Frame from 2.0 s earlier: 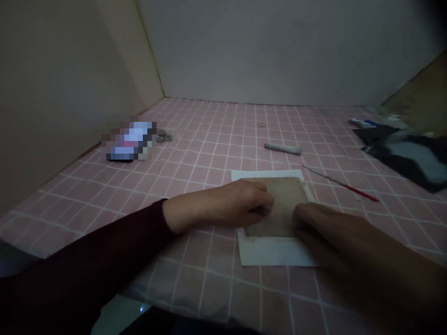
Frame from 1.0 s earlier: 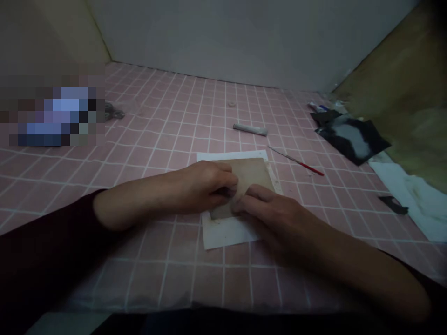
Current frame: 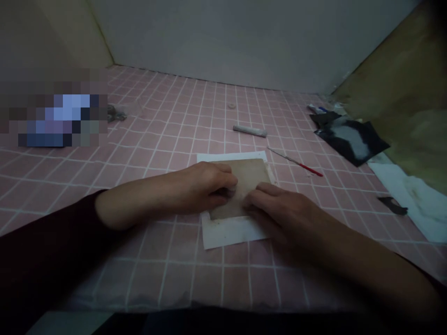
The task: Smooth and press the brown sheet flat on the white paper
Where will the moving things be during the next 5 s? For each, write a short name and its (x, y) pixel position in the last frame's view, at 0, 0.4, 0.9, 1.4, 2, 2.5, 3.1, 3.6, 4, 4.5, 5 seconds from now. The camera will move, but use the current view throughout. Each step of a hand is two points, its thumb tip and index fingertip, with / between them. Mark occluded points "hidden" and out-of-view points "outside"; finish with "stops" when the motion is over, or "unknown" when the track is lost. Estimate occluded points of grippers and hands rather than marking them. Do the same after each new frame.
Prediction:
small metal ring: hidden hidden hidden hidden (247, 207) (253, 197) (249, 201) (249, 200) (254, 192) (259, 187) (262, 183)
right hand: (261, 214)/(256, 219) (261, 214)/(257, 220) (259, 216)/(247, 220) (269, 215)/(260, 220) (252, 210)/(247, 207) (256, 197)/(245, 192) (250, 209)/(253, 204) (247, 208)/(247, 202) (256, 196)/(253, 193) (261, 186)/(254, 181) (262, 183)/(256, 179)

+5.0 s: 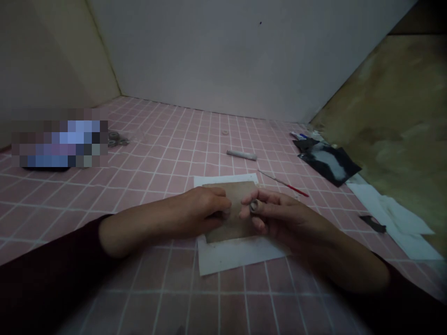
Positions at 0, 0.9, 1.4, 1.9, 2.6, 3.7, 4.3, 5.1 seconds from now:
small metal ring: (254, 206) (256, 205) (271, 182) (271, 180) hidden (251, 216) hidden hidden
left hand: (221, 220)/(216, 224) (217, 217)/(220, 223) (217, 217)/(221, 223) (222, 217)/(235, 221) (220, 216)/(232, 216) (221, 209)/(224, 213) (219, 210)/(217, 214) (215, 205)/(215, 212)
right hand: (254, 206)/(249, 202) (253, 205)/(253, 205) (271, 183)/(268, 180) (273, 180)/(270, 181) (267, 220)/(255, 222) (257, 221)/(249, 222) (236, 233)/(233, 238) (235, 225)/(231, 229)

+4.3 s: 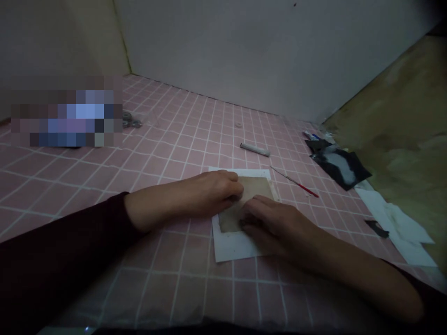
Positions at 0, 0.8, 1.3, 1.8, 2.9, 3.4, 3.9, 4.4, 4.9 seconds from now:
right hand: (250, 225)/(247, 229) (248, 217)/(245, 221) (238, 215)/(234, 221) (250, 214)/(244, 216) (249, 216)/(246, 222) (247, 221)/(247, 229) (246, 228)/(239, 237) (247, 219)/(246, 227) (245, 214)/(243, 217)

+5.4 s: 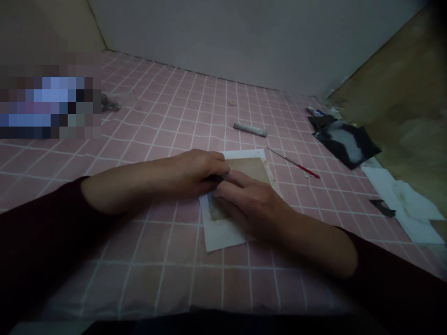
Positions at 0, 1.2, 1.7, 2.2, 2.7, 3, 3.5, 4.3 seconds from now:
brown square sheet: (239, 186) (239, 186) (239, 186) (239, 186) (239, 186) (239, 186) (238, 188) (229, 196)
white paper sheet: (239, 195) (239, 195) (239, 195) (239, 195) (239, 195) (238, 195) (238, 196) (229, 202)
left hand: (219, 183)/(219, 190) (218, 185)/(220, 191) (217, 185)/(218, 190) (220, 184)/(221, 190) (221, 166)/(221, 153) (224, 164)/(220, 155) (220, 163)/(220, 156) (222, 174)/(209, 166)
right hand: (233, 198)/(228, 206) (243, 213)/(236, 224) (243, 194)/(238, 199) (251, 195)/(255, 203) (248, 198)/(246, 204) stops

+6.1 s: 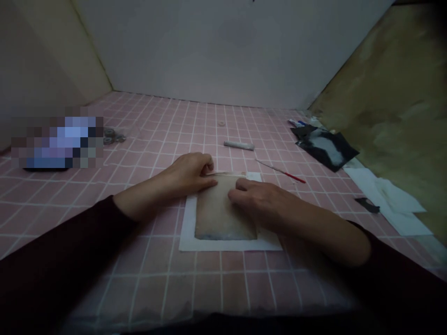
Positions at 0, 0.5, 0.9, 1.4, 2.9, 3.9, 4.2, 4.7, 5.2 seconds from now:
small metal ring: hidden hidden hidden hidden hidden (233, 212) (229, 225) hidden hidden
left hand: (215, 181)/(210, 174) (213, 181)/(209, 176) (212, 178)/(210, 172) (215, 179)/(212, 182) (212, 174)/(216, 170) (216, 213)/(214, 202) (217, 212)/(214, 202) (217, 209)/(214, 200) (217, 213)/(215, 201)
right hand: (243, 201)/(244, 209) (242, 199)/(242, 209) (242, 198)/(242, 207) (239, 198)/(238, 204) (241, 207)/(241, 212) (237, 213)/(239, 212) (237, 227)/(231, 233) (237, 236)/(226, 244) (248, 234)/(233, 239)

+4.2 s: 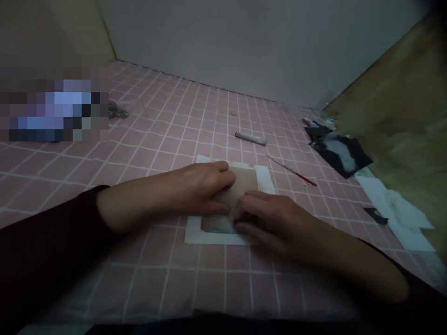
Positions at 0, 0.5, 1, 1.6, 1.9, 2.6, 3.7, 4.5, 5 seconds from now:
right hand: (246, 225)/(240, 230) (245, 235)/(233, 241) (255, 233)/(239, 237) (247, 231)/(239, 240) (265, 232)/(261, 241) (269, 234)/(263, 238) (267, 235)/(255, 233) (270, 232)/(263, 234) (260, 236)/(249, 238)

